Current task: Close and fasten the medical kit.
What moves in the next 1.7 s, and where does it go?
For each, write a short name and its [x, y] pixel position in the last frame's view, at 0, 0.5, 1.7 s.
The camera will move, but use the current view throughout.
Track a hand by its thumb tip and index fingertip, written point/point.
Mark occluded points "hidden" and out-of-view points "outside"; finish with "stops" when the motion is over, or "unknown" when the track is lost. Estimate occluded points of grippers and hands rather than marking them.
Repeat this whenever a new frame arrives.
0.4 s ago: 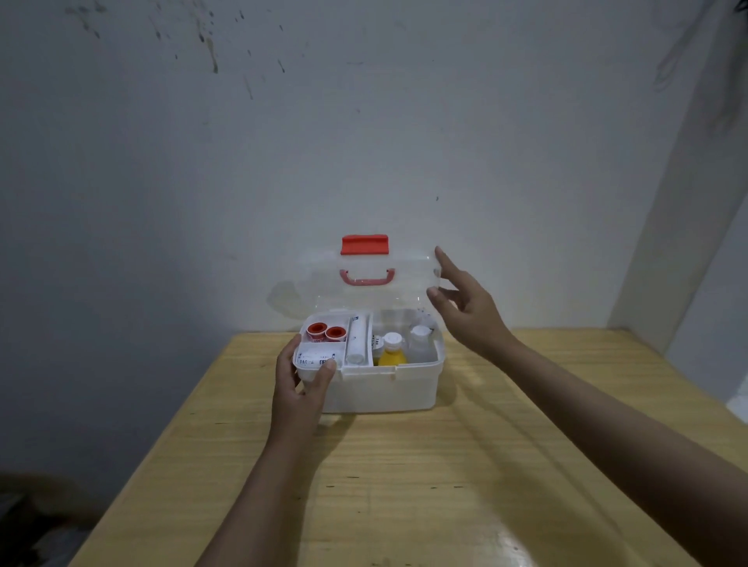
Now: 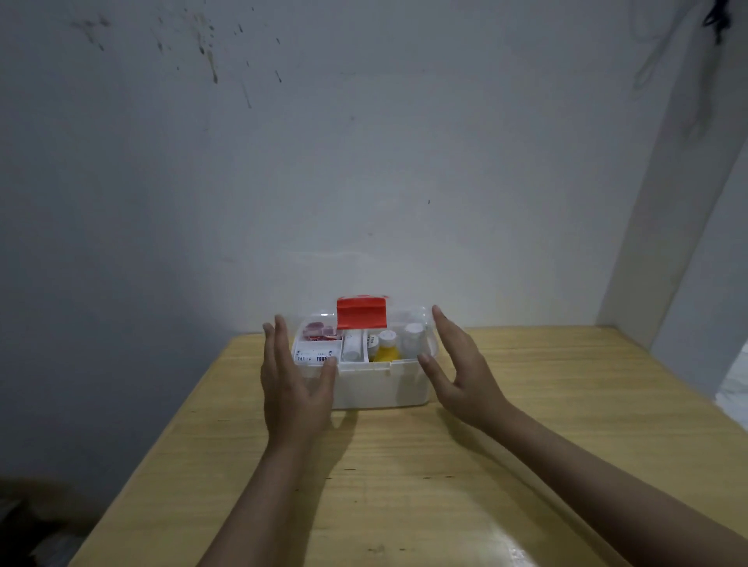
translucent medical kit lid with red handle and latch: [365, 318] [364, 332] [362, 333]
left hand: [334, 357]/[278, 312] [334, 379]/[316, 338] [336, 369]/[319, 331]
right hand: [420, 354]/[433, 306] [412, 340]/[417, 310] [375, 360]/[383, 318]

